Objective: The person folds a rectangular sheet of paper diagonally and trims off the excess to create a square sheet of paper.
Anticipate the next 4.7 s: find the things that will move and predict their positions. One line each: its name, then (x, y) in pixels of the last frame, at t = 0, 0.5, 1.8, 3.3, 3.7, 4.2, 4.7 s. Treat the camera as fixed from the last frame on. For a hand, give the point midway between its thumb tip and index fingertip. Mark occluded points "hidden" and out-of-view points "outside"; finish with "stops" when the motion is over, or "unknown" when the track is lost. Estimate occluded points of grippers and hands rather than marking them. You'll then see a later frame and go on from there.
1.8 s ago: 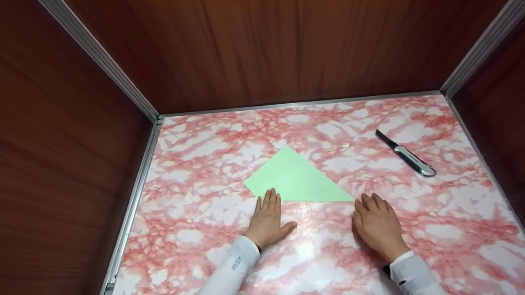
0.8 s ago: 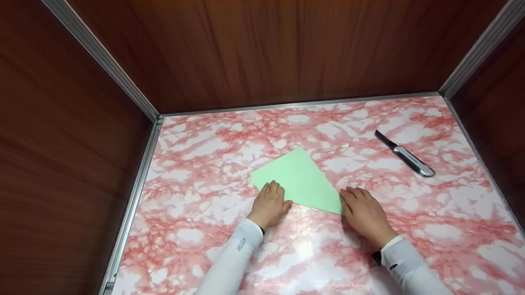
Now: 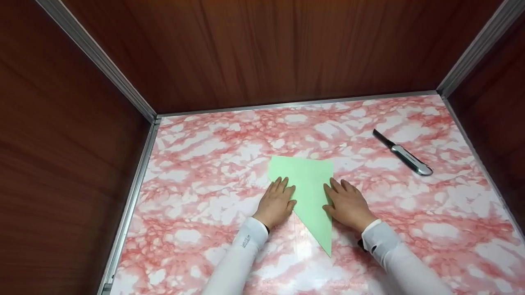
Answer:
green sheet of paper: (308, 189) (308, 190) (309, 164) (314, 168) (316, 172) (315, 171) (321, 184)
left hand: (299, 191) (278, 168) (275, 159) (278, 167) stops
right hand: (329, 193) (328, 194) (338, 156) (346, 157) stops

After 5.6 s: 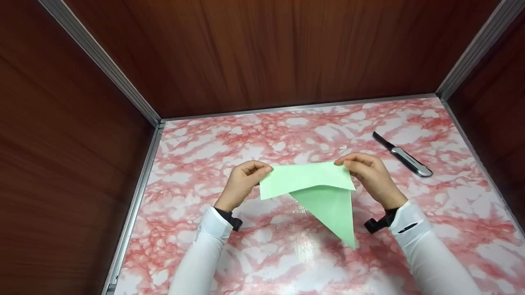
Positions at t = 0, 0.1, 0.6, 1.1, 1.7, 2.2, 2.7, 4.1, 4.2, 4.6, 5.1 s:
green sheet of paper: (316, 187) (315, 187) (310, 186) (308, 185) (305, 180) (304, 184) (300, 189) stops
left hand: (274, 166) (275, 166) (275, 163) (275, 163) (274, 166) (277, 170) (294, 174) (294, 178) (294, 177) (304, 175) (312, 176)
right hand: (344, 161) (341, 162) (338, 158) (335, 161) (335, 163) (332, 165) (322, 170) (321, 170) (319, 173) (321, 182) (315, 181)

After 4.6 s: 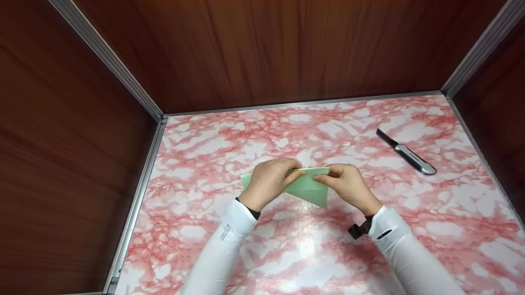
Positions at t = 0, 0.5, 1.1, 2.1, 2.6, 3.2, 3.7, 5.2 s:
left hand: (308, 172) (316, 173) (312, 175) (307, 178) (301, 181) (296, 177) (287, 174) (276, 170)
right hand: (325, 178) (318, 177) (316, 172) (322, 172) (325, 172) (330, 169) (336, 166) (342, 166)

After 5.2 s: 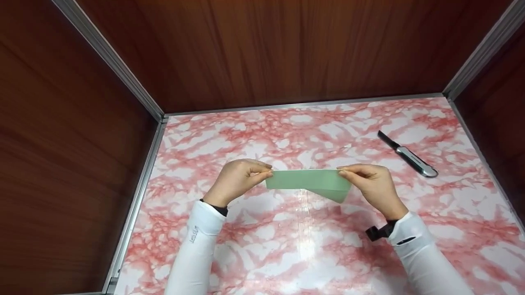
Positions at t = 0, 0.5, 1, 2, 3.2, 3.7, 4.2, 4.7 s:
green sheet of paper: (310, 180) (305, 188) (307, 189) (263, 185) (307, 179) stops
left hand: (277, 171) (311, 173) (315, 176) (325, 176) (281, 167) (268, 167) (269, 163) (265, 159)
right hand: (344, 168) (322, 173) (321, 176) (317, 178) (341, 172) (347, 170) (346, 171) (338, 171)

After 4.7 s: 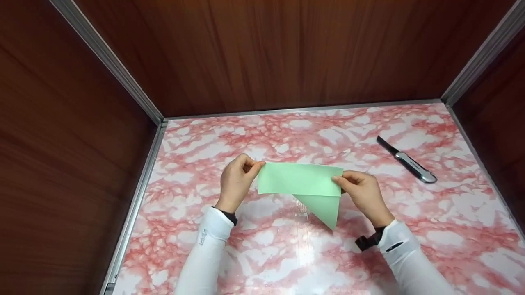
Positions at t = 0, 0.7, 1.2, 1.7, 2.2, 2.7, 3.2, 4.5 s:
green sheet of paper: (307, 184) (308, 198) (310, 201) (310, 201) (310, 201) (312, 196) (307, 193) (309, 188)
left hand: (264, 164) (307, 193) (311, 200) (312, 200) unknown
right hand: (337, 176) (327, 184) (328, 189) (332, 184) (332, 185) (327, 194) (327, 194) (321, 213)

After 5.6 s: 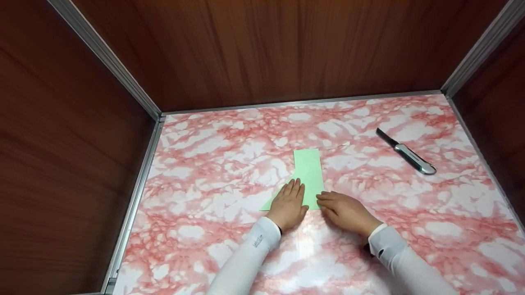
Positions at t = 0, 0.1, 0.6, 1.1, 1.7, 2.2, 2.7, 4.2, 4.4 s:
black and silver utility knife: (408, 154) (408, 154) (408, 154) (407, 153) (405, 154) (391, 159) (376, 170) (363, 184) (360, 183)
right hand: (324, 201) (327, 198) (363, 171) (397, 156) (401, 156) (389, 163) (375, 174) (367, 182) (364, 181)

